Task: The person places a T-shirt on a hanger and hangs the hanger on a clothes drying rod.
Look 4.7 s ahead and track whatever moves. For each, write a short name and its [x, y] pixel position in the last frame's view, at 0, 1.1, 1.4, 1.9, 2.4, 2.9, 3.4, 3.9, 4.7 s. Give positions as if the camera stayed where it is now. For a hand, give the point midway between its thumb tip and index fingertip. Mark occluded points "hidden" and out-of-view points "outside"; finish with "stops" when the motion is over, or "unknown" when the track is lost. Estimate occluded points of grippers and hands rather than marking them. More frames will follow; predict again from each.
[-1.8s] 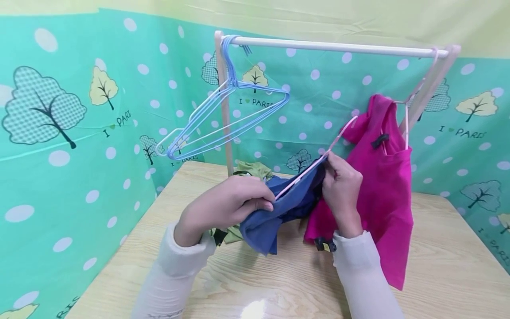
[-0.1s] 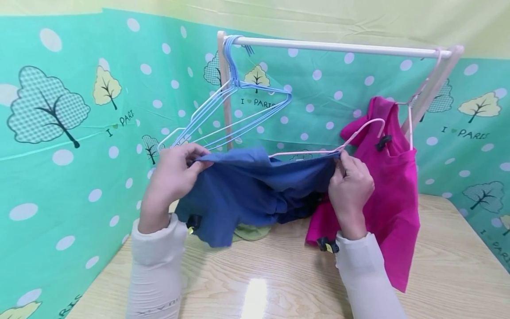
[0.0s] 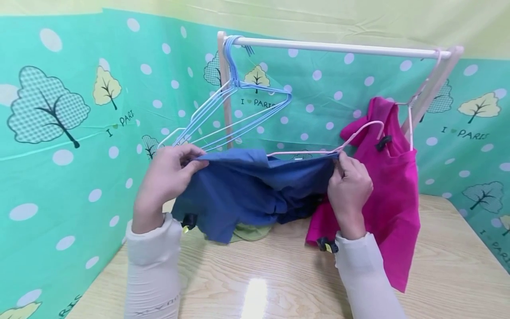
dark blue T-shirt: [251, 191] [254, 197] [258, 197] [264, 197] [266, 200] [266, 182] [270, 179] [269, 176] [275, 179]
pink hanger: [333, 152] [318, 154] [310, 156] [302, 158] [302, 155] [278, 127] [275, 122] [286, 114] [283, 119]
left hand: [203, 159] [225, 162] [235, 158] [243, 160] [246, 161] [219, 141] [213, 136] [201, 138] [216, 141]
right hand: [338, 153] [321, 155] [314, 157] [305, 161] [309, 157] [325, 150] [342, 150] [358, 149] [351, 149]

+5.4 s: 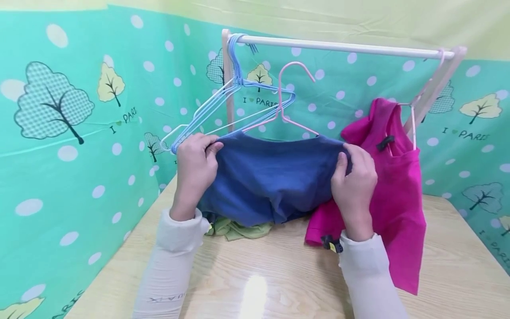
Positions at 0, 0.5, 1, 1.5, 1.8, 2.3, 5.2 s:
pink hanger: [281, 117] [283, 116] [281, 114] [285, 106] [288, 105] [303, 86] hidden
left hand: [219, 139] [219, 140] [220, 140] [228, 141] [231, 143] [203, 139] [184, 130]
right hand: [343, 147] [301, 138] [271, 119] [266, 107] [269, 107] [284, 89] unknown

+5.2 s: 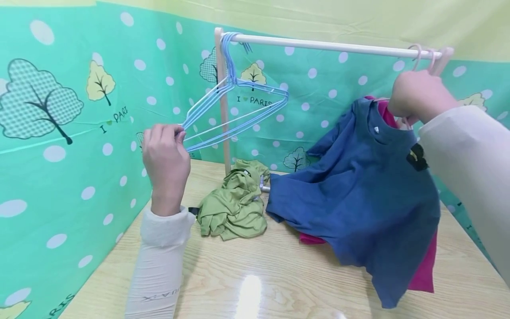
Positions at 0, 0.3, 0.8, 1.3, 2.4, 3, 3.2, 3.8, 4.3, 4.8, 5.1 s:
light blue hanger: [233, 108] [234, 108] [234, 108] [238, 95] [218, 140] [217, 153] [217, 153] [222, 154] [219, 157] [225, 157] [234, 158]
left hand: [176, 129] [178, 128] [183, 130] [187, 127] [154, 148] [147, 156] [146, 157] [146, 156] [138, 161] [141, 161] [149, 164]

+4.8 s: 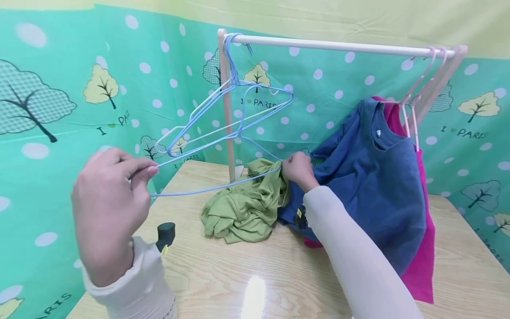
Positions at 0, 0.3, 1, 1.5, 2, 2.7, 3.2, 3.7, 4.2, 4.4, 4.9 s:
light blue hanger: [229, 159] [239, 160] [252, 165] [263, 167] [255, 162] [255, 162] [258, 162] [261, 160] [265, 158] [269, 155] [276, 159]
olive green T-shirt: [245, 206] [248, 204] [248, 203] [249, 201] [249, 203] [249, 204] [249, 203] [251, 202] [254, 200] [256, 198] [259, 199]
left hand: [146, 164] [154, 167] [174, 172] [188, 176] [191, 173] [181, 168] [186, 166] [185, 164] [183, 158] [182, 155] [203, 165]
right hand: [287, 165] [293, 159] [302, 154] [307, 149] [297, 151] [288, 159] [296, 160] [303, 162] [308, 156] [315, 153] [317, 152]

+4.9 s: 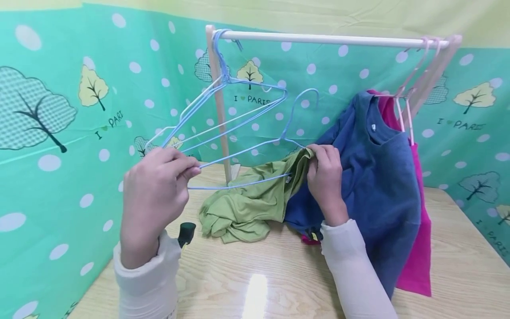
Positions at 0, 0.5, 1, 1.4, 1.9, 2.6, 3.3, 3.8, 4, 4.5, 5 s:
light blue hanger: [269, 158] [272, 157] [275, 161] [277, 161] [280, 163] [280, 157] [278, 157] [281, 158] [280, 158] [291, 145] [293, 136]
olive green T-shirt: [251, 199] [252, 200] [251, 201] [251, 201] [250, 200] [228, 204] [234, 199] [237, 197] [239, 195] [260, 195] [243, 182]
left hand: [193, 167] [190, 165] [199, 167] [208, 169] [221, 165] [292, 195] [289, 181] [290, 202] [278, 216] [250, 196] [232, 155]
right hand: [312, 149] [313, 150] [300, 150] [302, 149] [299, 151] [308, 148] [307, 148] [308, 148] [312, 148] [320, 147] [324, 152]

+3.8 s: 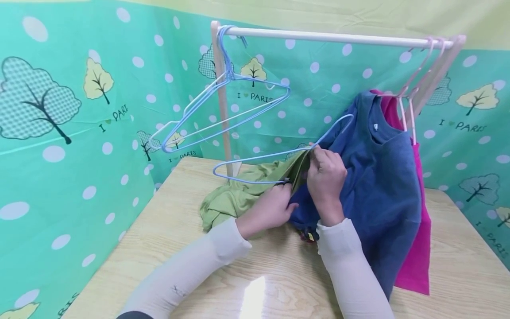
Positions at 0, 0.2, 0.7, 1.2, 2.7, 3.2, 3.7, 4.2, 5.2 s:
light blue hanger: [283, 155] [283, 156] [294, 143] [295, 133] [292, 145] [285, 146] [294, 134] [286, 139] [284, 136]
olive green T-shirt: [239, 193] [240, 192] [262, 192] [245, 178] [243, 182] [244, 191] [245, 176] [244, 182] [249, 183]
left hand: [292, 199] [279, 213] [252, 192] [235, 151] [225, 155] [242, 157] [208, 148] [214, 146] [231, 136]
right hand: [310, 146] [314, 146] [323, 145] [326, 150] [315, 153] [304, 149] [314, 144] [302, 147] [298, 139]

